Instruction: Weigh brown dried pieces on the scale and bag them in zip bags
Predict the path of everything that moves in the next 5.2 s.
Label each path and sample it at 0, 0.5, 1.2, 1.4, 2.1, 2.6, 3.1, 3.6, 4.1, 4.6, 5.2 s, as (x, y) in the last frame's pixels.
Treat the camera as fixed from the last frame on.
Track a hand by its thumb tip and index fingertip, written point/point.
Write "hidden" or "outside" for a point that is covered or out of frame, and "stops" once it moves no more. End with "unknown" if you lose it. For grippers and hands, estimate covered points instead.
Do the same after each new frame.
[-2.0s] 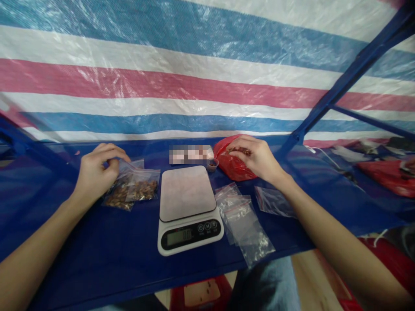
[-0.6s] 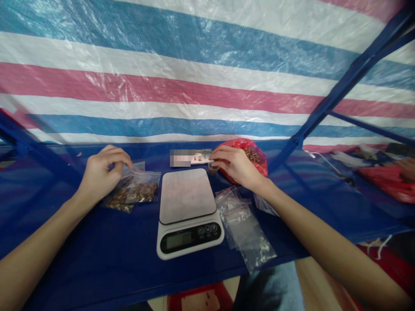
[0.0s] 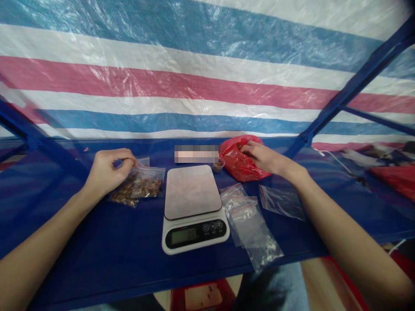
left hand: (131, 161)/(135, 170) (131, 161)/(135, 169) (132, 160)/(136, 170) (133, 160)/(137, 170) (133, 161)/(137, 171) (139, 159)/(142, 167) stops
right hand: (245, 156)/(238, 157) (248, 144)/(242, 147) (221, 158)/(216, 160) (219, 159)/(215, 160) (250, 152)/(242, 156) (230, 147)/(225, 151) (219, 157)/(213, 162) (219, 158)/(214, 164) (226, 152)/(219, 156) (249, 152)/(242, 153) (224, 156)/(218, 160)

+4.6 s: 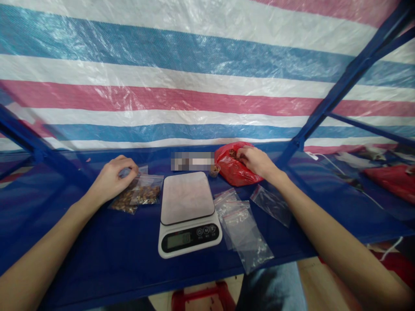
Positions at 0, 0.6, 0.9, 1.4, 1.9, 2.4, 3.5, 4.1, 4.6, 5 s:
right hand: (242, 158)/(237, 159) (216, 162)/(212, 167) (219, 165)/(213, 167) (220, 177)/(223, 177) (215, 187)/(216, 193) (218, 161)/(212, 162) (236, 165)/(228, 172) (243, 249)/(236, 261) (232, 193)/(229, 210) (211, 172)/(206, 155)

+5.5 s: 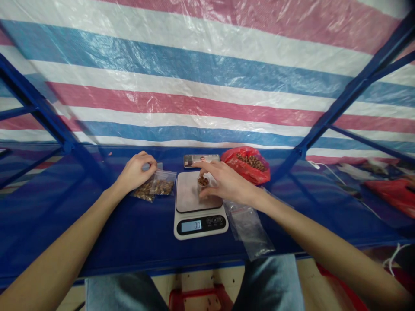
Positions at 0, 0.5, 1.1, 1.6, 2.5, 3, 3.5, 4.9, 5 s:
right hand: (200, 192)/(192, 166) (249, 163)/(244, 162) (250, 164)/(246, 163) (253, 160)/(250, 162) (203, 182)/(198, 184) (250, 156)/(247, 155) (252, 163)/(250, 165) (242, 204)/(240, 207) (244, 211)/(239, 212)

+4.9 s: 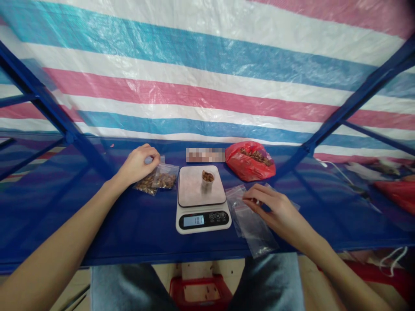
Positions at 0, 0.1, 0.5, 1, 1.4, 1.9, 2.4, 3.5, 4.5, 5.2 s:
small clear plastic cup: (207, 182) (207, 182) (207, 182) (207, 182) (207, 182) (207, 182) (207, 182) (207, 182) (210, 173) (208, 166)
clear zip bag: (257, 233) (257, 233) (256, 231) (249, 192) (222, 154) (217, 157) (211, 159) (203, 166) (199, 173) (201, 178)
left hand: (159, 157)/(157, 164) (159, 158)/(158, 164) (161, 157)/(160, 164) (166, 150)/(166, 159) (226, 150)/(224, 147) (218, 150)/(211, 157) (207, 151)/(225, 145) (197, 157)/(212, 153) (197, 163)/(202, 161) (200, 167)/(199, 164)
right hand: (246, 200)/(243, 204) (248, 207)/(242, 209) (253, 212)/(243, 201) (258, 175)/(253, 181) (232, 145)/(225, 145) (228, 160)/(219, 159) (221, 168)/(208, 161) (197, 185)/(192, 171) (206, 178)/(206, 167) (202, 173)/(207, 160)

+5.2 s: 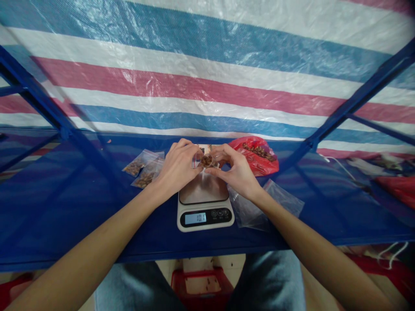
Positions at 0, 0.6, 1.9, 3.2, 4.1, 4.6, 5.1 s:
small clear plastic cup: (209, 162) (206, 159) (231, 165) hidden hidden hidden hidden
clear zip bag: (202, 175) (200, 173) (191, 160) (207, 165) (214, 175) (215, 176) (212, 172)
left hand: (201, 163)/(201, 160) (203, 165)/(206, 159) (205, 144)/(198, 146) (205, 144)/(202, 150) (216, 154)/(211, 162) (222, 160)/(214, 164) (218, 151)/(212, 156)
right hand: (203, 170)/(209, 156) (206, 166)/(200, 154) (221, 168)/(232, 170) (219, 153)/(221, 165) (219, 154)/(218, 168) (218, 160)/(220, 170) (214, 156)/(220, 163)

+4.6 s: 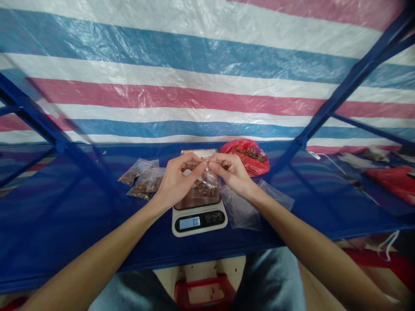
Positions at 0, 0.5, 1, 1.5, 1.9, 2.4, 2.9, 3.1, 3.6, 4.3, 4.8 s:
clear zip bag: (205, 180) (202, 176) (145, 172) (148, 169) stops
left hand: (210, 165)/(204, 169) (206, 156)/(202, 161) (153, 156)/(150, 154) (140, 149)/(145, 148) (146, 151)/(151, 151) (146, 153)/(153, 153) (147, 155)/(154, 157) (148, 155)/(154, 158) (146, 154)/(152, 159) (143, 155)/(148, 158) (142, 155)/(148, 158)
right hand: (205, 165)/(209, 174) (202, 162)/(209, 168) (258, 161)/(249, 158) (249, 157)/(239, 155) (249, 152)/(243, 157) (247, 145)/(245, 146) (223, 164)/(221, 165) (225, 161)/(221, 161) (260, 147)/(253, 147) (267, 157)/(267, 158) (259, 156)/(269, 162)

